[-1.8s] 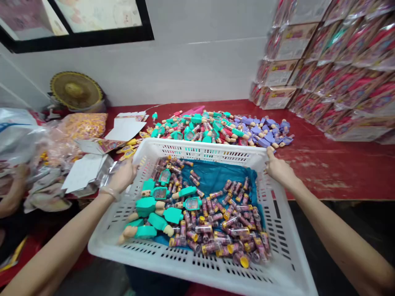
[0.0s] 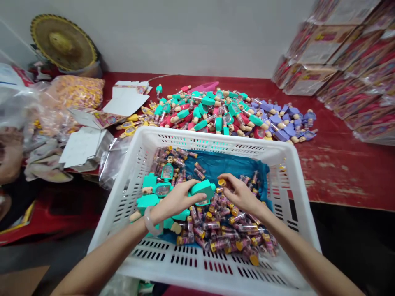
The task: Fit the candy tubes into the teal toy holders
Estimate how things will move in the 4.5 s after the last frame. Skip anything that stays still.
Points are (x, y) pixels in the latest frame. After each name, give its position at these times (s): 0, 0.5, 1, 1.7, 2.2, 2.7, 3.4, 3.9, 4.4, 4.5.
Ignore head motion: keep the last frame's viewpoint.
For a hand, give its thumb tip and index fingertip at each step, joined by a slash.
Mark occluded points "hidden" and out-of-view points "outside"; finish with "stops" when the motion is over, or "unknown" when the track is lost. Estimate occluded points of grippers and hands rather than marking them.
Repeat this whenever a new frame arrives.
teal toy holder: (202, 191) (207, 213) (209, 226) (206, 220) (227, 117) (208, 102) stops
teal toy holder: (203, 195) (203, 195) (203, 195) (203, 195) (202, 199) (202, 197) (198, 184) (203, 191) (190, 179) (189, 179)
yellow-capped candy tube: (225, 185) (224, 211) (224, 224) (223, 220) (242, 135) hidden hidden hidden hidden hidden
left hand: (207, 196)/(203, 192) (213, 216)/(212, 209) (216, 219)/(206, 228) (206, 231)/(210, 216) (196, 190)/(195, 192) (202, 203)/(198, 196) (198, 192)/(191, 186) (204, 198)/(200, 192) (191, 184)/(186, 178) (191, 184)/(185, 178)
right hand: (226, 187)/(219, 178) (221, 214)/(221, 213) (224, 222)/(222, 224) (224, 226)/(225, 225) (233, 142)/(234, 136) (225, 197)/(228, 199) (223, 203)/(222, 198) (227, 205)/(224, 195) (203, 201)/(204, 199) (201, 203)/(202, 199)

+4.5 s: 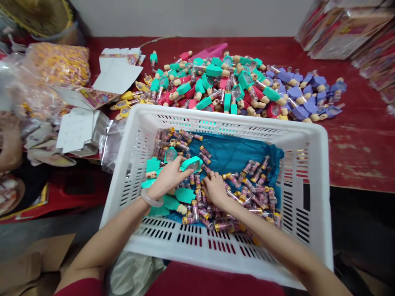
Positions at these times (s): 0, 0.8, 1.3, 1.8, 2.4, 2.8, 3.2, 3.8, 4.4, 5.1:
teal toy holder: (191, 165) (193, 169) (198, 197) (194, 171) (212, 211) (219, 225) (216, 208) (216, 206) (248, 49) hidden
teal toy holder: (171, 155) (171, 155) (171, 155) (171, 155) (171, 155) (171, 155) (171, 155) (171, 155) (171, 155) (177, 176)
yellow-capped candy tube: hidden hidden hidden (221, 170) (228, 212) (234, 229) (235, 208) (235, 208) (229, 65) hidden
left hand: (193, 169)/(188, 162) (195, 172)/(189, 165) (198, 201)/(196, 190) (197, 177)/(192, 170) (217, 216)/(212, 212) (214, 234)/(219, 222) (215, 217)/(215, 209) (210, 214)/(215, 204) (177, 161)/(173, 147) (176, 175)/(178, 166)
right hand: (204, 185)/(205, 182) (217, 189)/(214, 180) (225, 150)/(227, 141) (219, 172)/(221, 167) (226, 211)/(225, 209) (228, 245)/(237, 244) (235, 207)/(234, 207) (229, 218)/(236, 216) (217, 121)/(217, 110) (234, 155)/(228, 163)

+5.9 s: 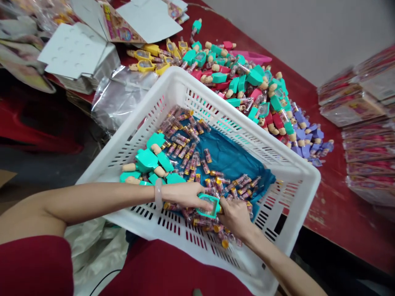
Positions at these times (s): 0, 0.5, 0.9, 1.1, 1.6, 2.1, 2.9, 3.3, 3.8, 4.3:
teal toy holder: (209, 206) (207, 214) (208, 206) (209, 208) (320, 75) (268, 94) stops
teal toy holder: (175, 179) (175, 179) (175, 179) (175, 179) (175, 179) (187, 183) (200, 212) (204, 214) (205, 208) (202, 206)
yellow-capped candy tube: (223, 210) (222, 217) (222, 216) (222, 218) (292, 102) hidden hidden hidden hidden hidden
yellow-capped candy tube: hidden hidden hidden hidden hidden (219, 185) (216, 214) (213, 218) (214, 214) (213, 211)
left hand: (214, 209)/(202, 207) (208, 227)/(196, 218) (201, 208)/(202, 201) (199, 204)/(207, 200) (195, 163)/(195, 154) (186, 183)/(187, 179) (208, 213)/(199, 214) (198, 212)/(203, 207) (196, 202)/(206, 201) (193, 207)/(198, 201)
right hand: (223, 209)/(221, 209) (218, 223)/(219, 222) (212, 218)/(217, 220) (213, 219)/(214, 218) (288, 163)/(300, 148) (220, 189)/(223, 184) (217, 214)/(215, 213) (200, 224)/(206, 229) (199, 222)/(207, 225) (206, 215)/(206, 214)

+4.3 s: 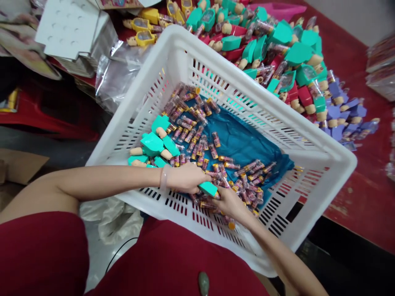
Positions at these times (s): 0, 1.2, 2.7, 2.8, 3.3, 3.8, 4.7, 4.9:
teal toy holder: (171, 146) (190, 166) (211, 175) (208, 179) (209, 181) (209, 181) (295, 60) (295, 60)
teal toy holder: (160, 163) (160, 163) hidden hidden hidden hidden hidden (200, 164)
yellow-capped candy tube: hidden (213, 174) (224, 179) (223, 184) (221, 187) (222, 186) (276, 58) (276, 58)
left hand: (199, 190)/(205, 185) (193, 173)/(192, 163) (211, 185)/(205, 179) (205, 185)/(208, 178) (199, 180)/(210, 176) (198, 184)/(212, 177) unknown
right hand: (213, 198)/(213, 197) (214, 177)/(212, 172) (222, 180)/(221, 177) (217, 185)/(220, 186) (213, 189)/(216, 191) (212, 190)/(218, 194) (215, 175)/(218, 174) (216, 175)/(220, 169)

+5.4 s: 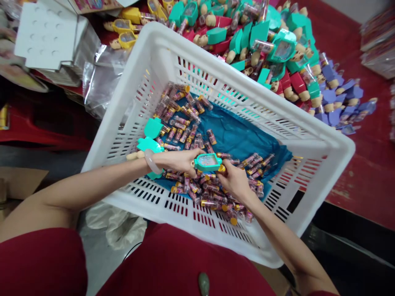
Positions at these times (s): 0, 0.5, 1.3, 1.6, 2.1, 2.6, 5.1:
teal toy holder: (207, 162) (207, 172) (206, 184) (208, 183) (209, 187) (207, 185) hidden
yellow-capped candy tube: (224, 170) (222, 176) (221, 186) (222, 188) (221, 192) (221, 191) hidden
left hand: (200, 176)/(207, 158) (200, 183)/(207, 165) (211, 187)/(204, 189) (208, 189)/(208, 179) (201, 190)/(206, 183) (203, 193)/(205, 183) unknown
right hand: (220, 172)/(220, 168) (218, 180)/(220, 178) (219, 189)/(218, 188) (216, 191)/(216, 191) (213, 197)/(216, 198) (210, 197)/(212, 196) (212, 178)/(215, 170)

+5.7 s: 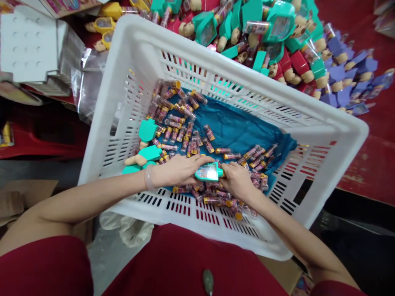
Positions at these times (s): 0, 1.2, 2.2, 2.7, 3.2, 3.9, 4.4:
teal toy holder: (208, 171) (204, 188) (205, 183) (205, 183) (205, 188) (206, 179) (208, 179)
yellow-capped candy tube: (225, 173) (217, 191) (220, 186) (221, 183) (219, 191) (223, 182) (222, 181)
left hand: (198, 181)/(212, 160) (207, 196)/(203, 184) (208, 193)/(205, 188) (210, 189)/(207, 188) (208, 196)/(205, 187) (211, 190)/(207, 178) (207, 187)/(204, 173)
right hand: (222, 176)/(222, 175) (213, 194)/(218, 193) (216, 187)/(217, 182) (222, 182)/(221, 182) (218, 191)/(217, 186) (220, 184)/(222, 182) (223, 183)/(224, 181)

